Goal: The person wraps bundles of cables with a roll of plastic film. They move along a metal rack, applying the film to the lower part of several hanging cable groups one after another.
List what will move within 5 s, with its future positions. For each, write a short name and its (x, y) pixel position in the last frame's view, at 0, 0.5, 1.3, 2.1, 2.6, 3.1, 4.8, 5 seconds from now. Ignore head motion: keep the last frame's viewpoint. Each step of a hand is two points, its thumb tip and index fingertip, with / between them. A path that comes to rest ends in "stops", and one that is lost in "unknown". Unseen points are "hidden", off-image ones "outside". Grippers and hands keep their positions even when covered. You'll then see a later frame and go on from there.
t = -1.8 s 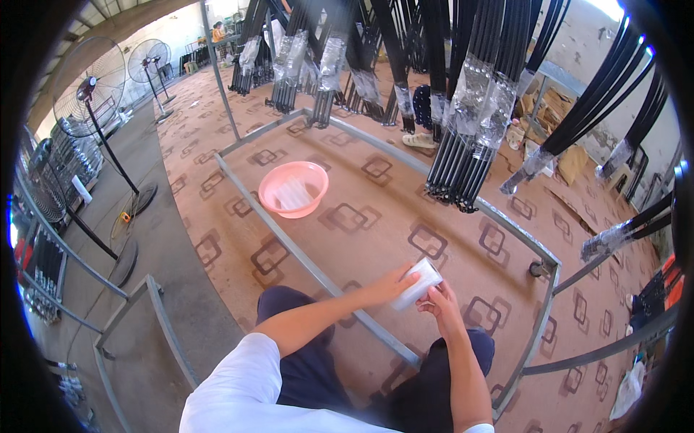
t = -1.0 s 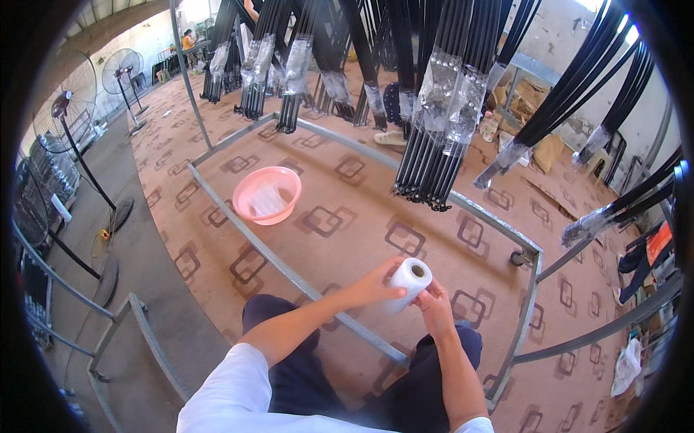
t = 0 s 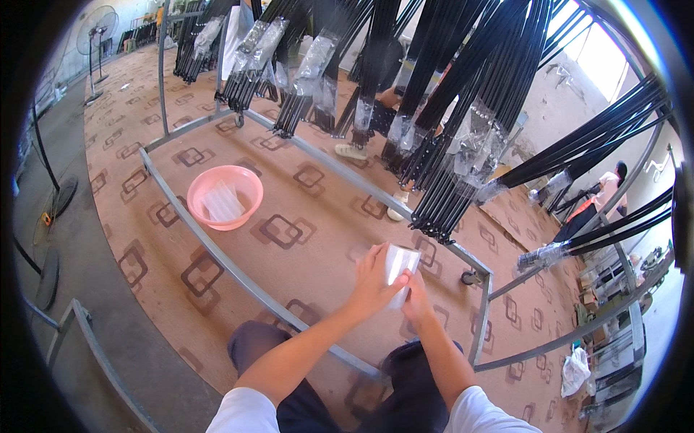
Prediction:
roll of clear plastic film: (400, 272) (409, 278) (464, 279) (468, 291) (466, 292) (463, 293) (486, 298) (486, 297)
double bundle of black rods: (473, 149) (473, 149) (473, 149) (488, 158) (494, 158) (487, 157) (546, 190) (535, 186)
left hand: (405, 280)/(386, 247) (403, 277)/(395, 254) (382, 218)/(376, 204) (447, 192)/(442, 181) (440, 201)/(436, 190) (436, 190)/(434, 184) (509, 250)/(514, 251) (487, 237)/(490, 239)
right hand: (404, 272)/(396, 260) (417, 278)/(401, 262) (482, 279)/(461, 251) (486, 290)/(466, 264) unknown

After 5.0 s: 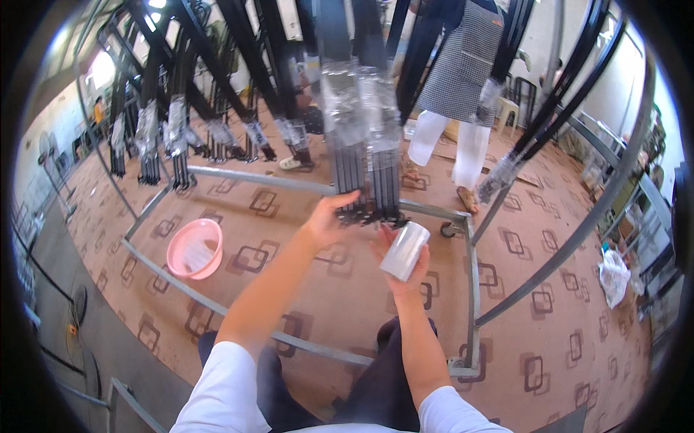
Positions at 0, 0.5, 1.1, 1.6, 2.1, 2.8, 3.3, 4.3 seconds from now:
roll of clear plastic film: (404, 251) (395, 252) (387, 256) (380, 257) (339, 308) (292, 6) outside outside
double bundle of black rods: (361, 114) (308, 118) (375, 105) (368, 104) (345, 101) (303, 52) stops
left hand: (355, 191)/(365, 191) (288, 191)/(298, 186) (381, 194)/(399, 199) (373, 199)/(388, 202) (358, 183)/(368, 173) (226, 18)/(220, 4) outside outside
right hand: (429, 246)/(404, 229) (418, 246)/(387, 231) (412, 247)/(388, 229) (401, 247)/(379, 232) (355, 293)/(329, 305) (280, 3)/(289, 16) outside unknown

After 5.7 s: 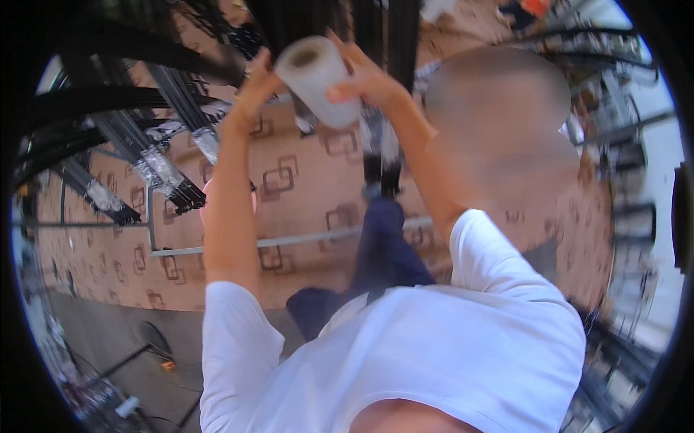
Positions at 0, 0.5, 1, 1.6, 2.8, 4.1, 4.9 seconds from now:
roll of clear plastic film: (319, 81) (405, 268) (410, 296) (381, 305) (335, 120) (339, 140) (331, 131)
thick bundle of black rods: hidden (252, 72) (251, 77) (278, 88) (304, 74) (309, 111) (304, 108)
left hand: (288, 71)/(278, 52) (214, 49)/(220, 45) (212, 71)/(204, 39) (210, 62)/(194, 32) (287, 64)/(293, 52) (321, 132)/(322, 122) (317, 120)/(316, 114)
right hand: (326, 100)/(307, 53) (403, 262)/(408, 259) (420, 296)/(429, 286) (367, 293)/(370, 289) (345, 118)/(330, 105) (345, 137)/(341, 115) (324, 134)/(338, 109)

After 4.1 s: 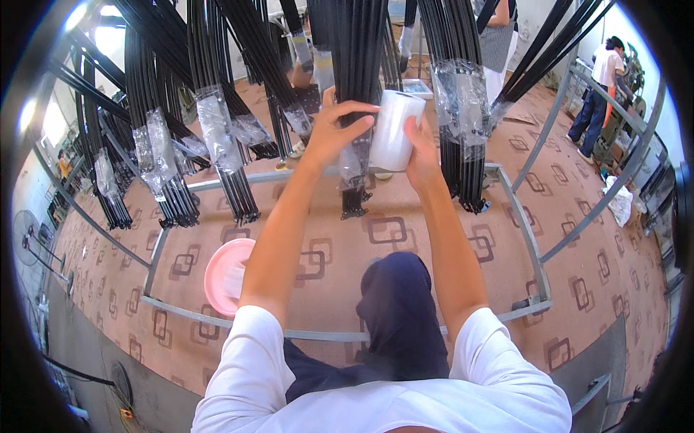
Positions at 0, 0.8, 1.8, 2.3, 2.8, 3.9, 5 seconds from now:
roll of clear plastic film: (396, 131) (385, 122) (382, 128) (383, 129) (376, 138) (380, 122) (384, 129)
thick bundle of black rods: (356, 92) (346, 104) (343, 103) (340, 102) (345, 101) (349, 93) (345, 95)
left hand: (370, 124)/(373, 110) (365, 120)/(365, 109) (360, 122)/(361, 117) (363, 126)/(359, 117) (361, 122)/(352, 121) (356, 121)/(357, 118) (342, 108)/(341, 116)
right hand: (406, 113)/(399, 99) (375, 117)/(394, 96) (373, 120)/(389, 103) (379, 125)/(388, 103) (383, 132)/(376, 117) (401, 119)/(381, 98) (399, 120)/(384, 112)

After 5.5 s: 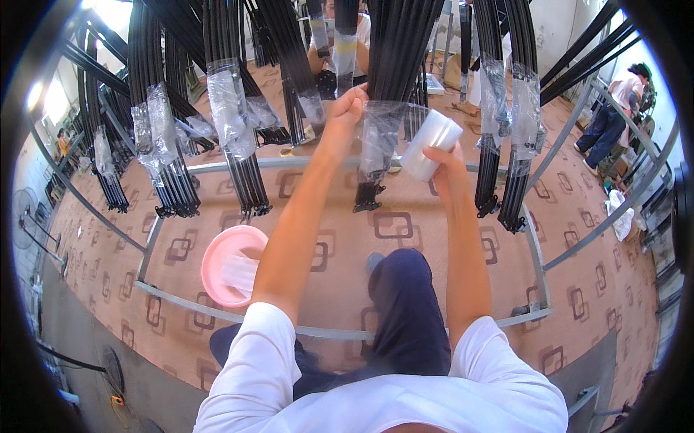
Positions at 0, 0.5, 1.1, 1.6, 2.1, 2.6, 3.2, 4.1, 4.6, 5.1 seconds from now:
roll of clear plastic film: (430, 145) (404, 120) (371, 92) (363, 96) (353, 109) (369, 154) (412, 183) (339, 122) (321, 139) (372, 196)
thick bundle of black rods: (385, 103) (377, 112) (400, 110) (385, 118) (389, 122) (400, 114) (390, 123) (374, 128) (370, 127) (388, 128)
left hand: (364, 95)/(370, 106) (356, 94)/(357, 100) (397, 98)/(366, 75) (365, 108)/(380, 89) (333, 102)/(361, 93) (364, 167)/(359, 132) (384, 122)/(389, 115) (350, 130)/(348, 116) (316, 145)/(320, 131) (356, 211)/(361, 186)
right hand: (428, 148)/(432, 125) (387, 98)/(374, 77) (415, 94)/(395, 90) (373, 118)/(391, 92) (383, 121)/(390, 101) (367, 176)/(405, 136) (396, 187)/(431, 155) (398, 116)/(370, 103) (363, 143)/(368, 119) (351, 217)/(385, 170)

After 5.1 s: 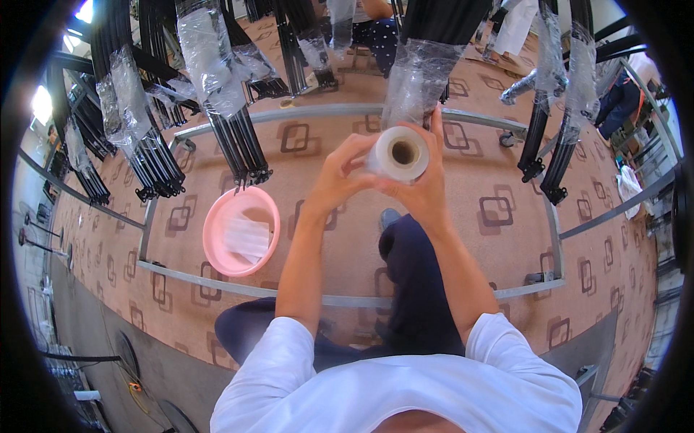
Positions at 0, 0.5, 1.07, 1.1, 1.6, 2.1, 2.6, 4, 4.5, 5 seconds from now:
roll of clear plastic film: (398, 155) (465, 153) (398, 140) (395, 140) (342, 134) (409, 195) hidden (437, 237) (364, 143) (348, 199)
thick bundle of black rods: (421, 70) (417, 78) (398, 77) (399, 75) (426, 77) (437, 82) (445, 92) (437, 93) (430, 99) (431, 106)
left hand: (378, 174)/(382, 142) (391, 83)/(408, 91) (393, 83)/(403, 84) (397, 85)/(405, 82) (327, 115)/(352, 115) (377, 182)/(384, 168) (408, 121)/(416, 117) (393, 131)/(408, 131) (394, 152)/(392, 140) (365, 220)/(346, 189)
right hand: (373, 182)/(417, 124) (468, 162)/(479, 125) (430, 103)/(412, 63) (420, 118)/(413, 64) (411, 108)/(416, 70) (380, 209)/(418, 176) (439, 123)/(434, 108) (425, 253)/(441, 216) (387, 130)/(370, 121) (386, 157)/(366, 157)

